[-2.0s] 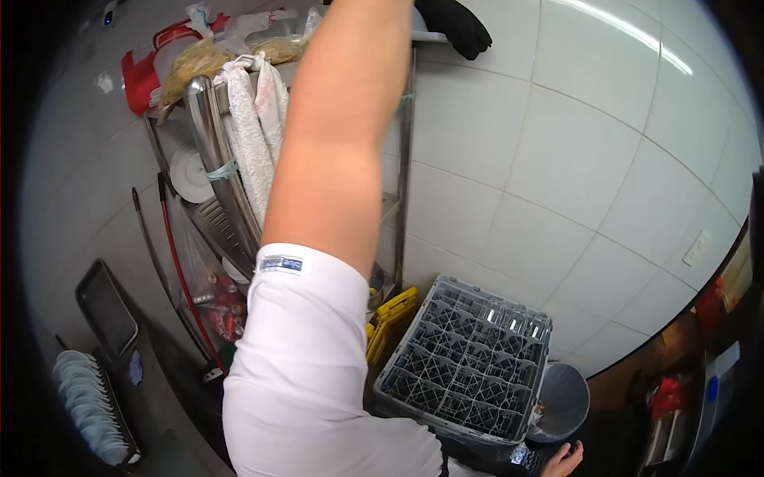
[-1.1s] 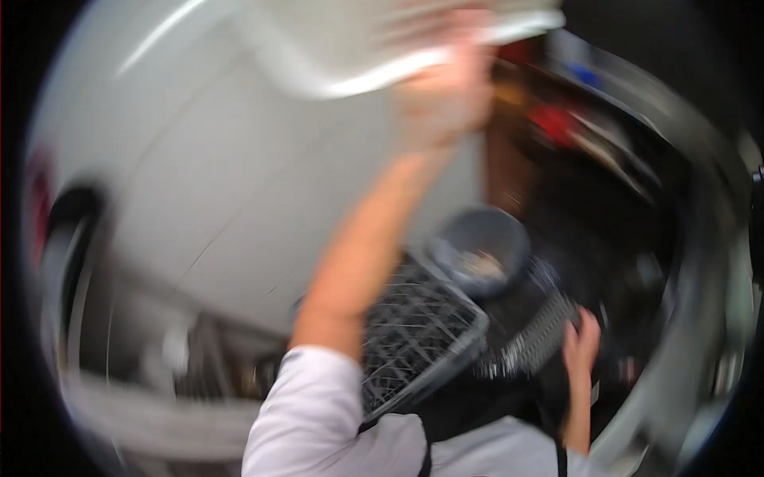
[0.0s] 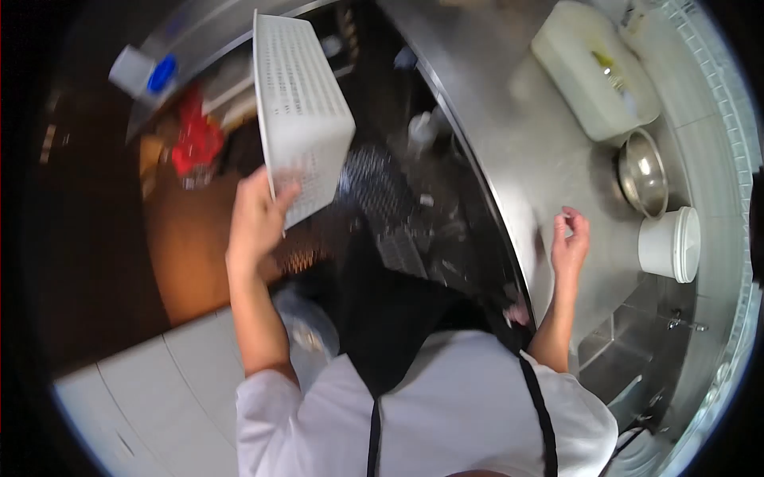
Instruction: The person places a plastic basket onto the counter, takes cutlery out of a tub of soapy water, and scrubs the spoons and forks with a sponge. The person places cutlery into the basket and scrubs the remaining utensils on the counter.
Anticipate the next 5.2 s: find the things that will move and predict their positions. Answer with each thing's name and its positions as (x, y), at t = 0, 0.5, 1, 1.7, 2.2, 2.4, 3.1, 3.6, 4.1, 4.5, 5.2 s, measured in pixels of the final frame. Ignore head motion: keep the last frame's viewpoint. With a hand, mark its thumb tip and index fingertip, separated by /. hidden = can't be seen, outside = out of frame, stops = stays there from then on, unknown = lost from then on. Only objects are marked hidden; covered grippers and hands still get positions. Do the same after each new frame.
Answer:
white perforated plastic basket: (301, 117) (431, 5) outside stops
translucent plastic tub: (596, 69) (596, 69) (599, 65) (585, 43) (593, 62) stops
blue and green sponge: hidden (622, 87) (622, 87) (622, 87) (610, 94) (629, 79) (638, 81) (637, 81) (635, 81) (633, 80) (651, 91)
bunch of metal spoons and forks: hidden (599, 59) (599, 59) (599, 59) (599, 59) (599, 59) (590, 71) (589, 68) (583, 67) (588, 63) (605, 68)
left hand: (295, 190)/(299, 174) outside outside outside (591, 63)/(576, 62) (594, 96)/(587, 77) (587, 84)/(579, 70) (592, 78)/(588, 72) (582, 71)/(583, 66) (582, 68)/(583, 62) (587, 67)/(590, 56)
right hand: (559, 217)/(565, 210) (570, 68)/(583, 70) (578, 52)/(588, 68) (550, 30)/(556, 45) (603, 101)/(614, 102) (627, 95)/(635, 89) (633, 99)/(643, 90) (630, 97)/(644, 89) (629, 97)/(642, 90) (629, 96)/(639, 90) (642, 97)/(662, 98)

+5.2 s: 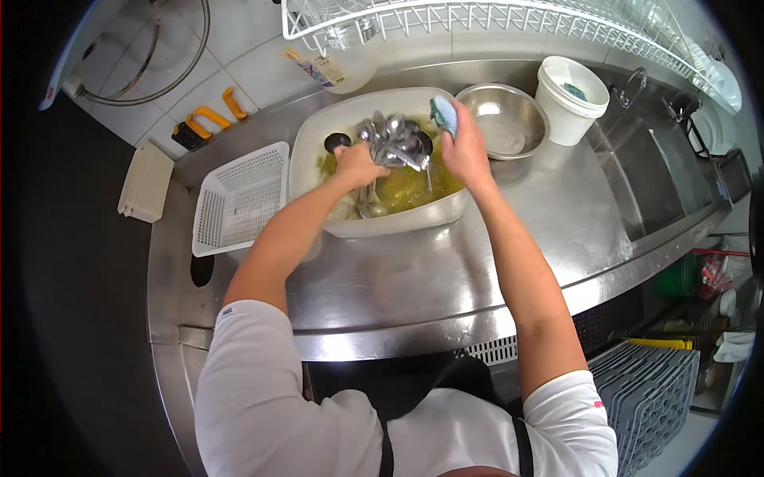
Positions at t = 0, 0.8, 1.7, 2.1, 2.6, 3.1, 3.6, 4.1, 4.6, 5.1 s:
blue and green sponge: (443, 116) (438, 118) (436, 123) (462, 234) (381, 224) (349, 257) (382, 286) (342, 269) (329, 251) (310, 236)
bunch of metal spoons and forks: (387, 145) (369, 156) (365, 136) (325, 193) (261, 261) (303, 273) (336, 269) (347, 290) (358, 297) (352, 292)
left hand: (384, 173)/(367, 156) (367, 132)/(372, 138) (348, 117)/(353, 125) (312, 162)/(332, 162) (248, 272)/(264, 265) (291, 293)/(307, 288) (332, 292)/(334, 283) (366, 308)/(336, 265) (361, 309)/(342, 274) (342, 271)/(325, 257)
right hand: (447, 131)/(454, 101) (443, 134)/(447, 104) (443, 139)/(447, 110) (456, 234)/(483, 216) (363, 215)/(410, 210) (355, 255)/(367, 237) (392, 292)/(385, 273) (351, 271)/(350, 255) (347, 245)/(335, 233) (330, 235)/(317, 221)

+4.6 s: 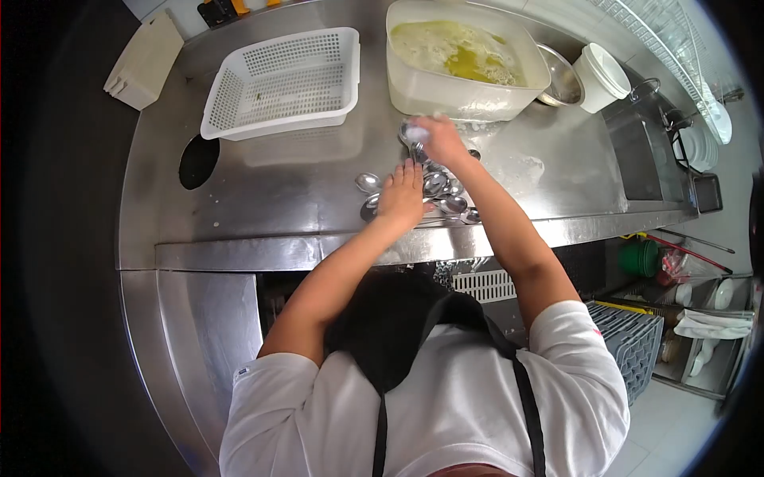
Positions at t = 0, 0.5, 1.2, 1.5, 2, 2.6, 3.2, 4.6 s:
blue and green sponge: (417, 134) (395, 115) (436, 94) (457, 86) (453, 107) (430, 128) (476, 137) (436, 144)
bunch of metal spoons and forks: (420, 194) (411, 189) (412, 178) (404, 119) (389, 130) (401, 154) (413, 198) (407, 171)
left hand: (430, 205)/(415, 164) (419, 160)/(394, 145) (416, 133)/(409, 129) (408, 138)/(408, 140) (391, 147)/(392, 154) (409, 169)/(406, 187) (320, 97)/(317, 85) (407, 187)/(407, 179)
right hand: (427, 134)/(417, 120) (408, 122)/(396, 105) (419, 97)/(426, 88) (431, 82)/(447, 73) (430, 113)/(437, 99) (416, 126)/(414, 121) (469, 129)/(466, 132) (425, 144)/(439, 130)

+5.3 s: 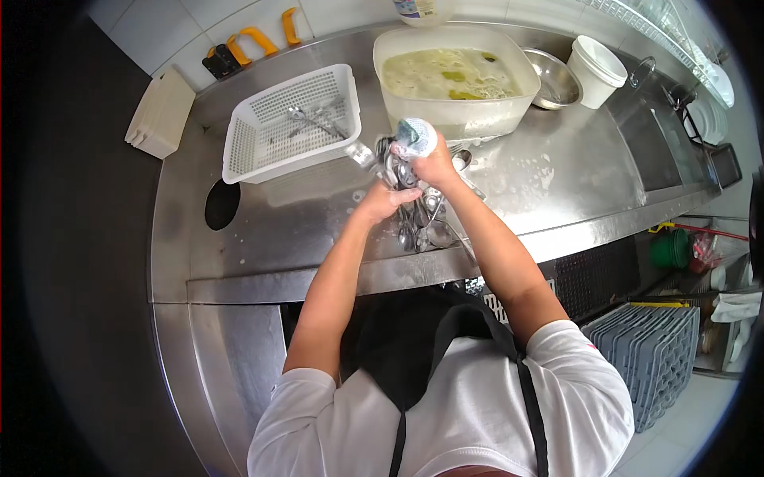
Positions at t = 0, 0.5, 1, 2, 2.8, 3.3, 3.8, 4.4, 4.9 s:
blue and green sponge: (415, 137) (382, 164) (434, 116) (392, 172) (394, 141) (495, 193) (461, 219) (441, 207) (402, 203)
bunch of metal spoons and forks: (403, 188) (405, 199) (362, 169) (303, 216) (348, 206) (306, 120) (321, 123) (321, 123) (357, 209)
left hand: (418, 190)/(416, 182) (414, 181)/(399, 165) (377, 173)/(372, 173) (294, 198)/(299, 204) (363, 195)/(365, 205) (312, 127)/(307, 125) (381, 187)/(363, 198) (377, 196)/(372, 193) (361, 204)/(361, 207)
right hand: (391, 153)/(399, 127) (378, 175)/(376, 144) (399, 121)/(412, 103) (375, 177)/(378, 166) (376, 141)/(381, 133) (484, 180)/(484, 182) (461, 226)/(466, 207) (456, 205)/(441, 200) (406, 197)/(401, 195)

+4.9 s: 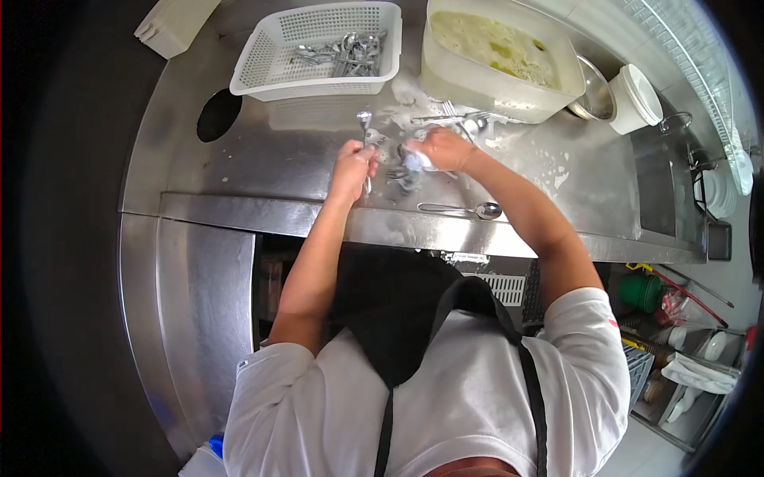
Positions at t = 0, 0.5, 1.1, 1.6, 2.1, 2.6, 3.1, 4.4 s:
blue and green sponge: (414, 156) (402, 138) (445, 129) (436, 105) (433, 114) (429, 102) (416, 107) (484, 85)
bunch of metal spoons and forks: (365, 149) (379, 147) (405, 139) (412, 146) (407, 137) (399, 137) (395, 137) (355, 101)
left hand: (372, 145)/(370, 149) (385, 134)/(389, 136) (411, 153)/(407, 153) (406, 157)/(400, 156) (412, 146)/(408, 134) (410, 136)/(411, 143) (407, 135)/(411, 140) (361, 90)/(366, 101)
right hand: (420, 151)/(415, 148) (395, 160)/(395, 128) (425, 127)/(432, 112) (437, 116)/(439, 103) (419, 124)/(425, 109) (424, 108)/(426, 94) (400, 114)/(408, 93) (461, 82)/(473, 72)

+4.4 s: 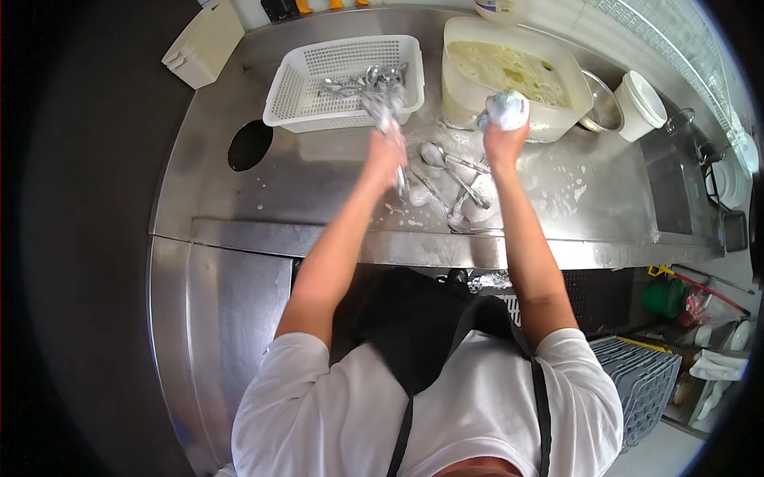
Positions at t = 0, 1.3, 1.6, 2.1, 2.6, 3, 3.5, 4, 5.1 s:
blue and green sponge: (505, 111) (519, 155) (510, 219) (541, 149) (474, 197) (524, 171) (512, 154) (537, 147) (589, 166)
bunch of metal spoons and forks: (388, 131) (479, 176) (475, 173) (502, 158) (468, 169) (462, 182) (448, 174) (431, 157) hidden
left hand: (394, 121)/(399, 131) (491, 165)/(480, 162) (480, 186)/(469, 178) (513, 165)/(502, 173) (457, 178)/(454, 171) (454, 195)/(449, 190) (454, 194)/(452, 193) (436, 157)/(436, 170) (494, 82)/(476, 89)
right hand: (484, 109)/(494, 100) (520, 167)/(524, 156) (506, 223)/(517, 211) (529, 148)/(535, 141) (477, 203)/(482, 196) (503, 165)/(506, 158) (490, 156)/(493, 150) (523, 138)/(526, 140) (577, 159)/(588, 155)

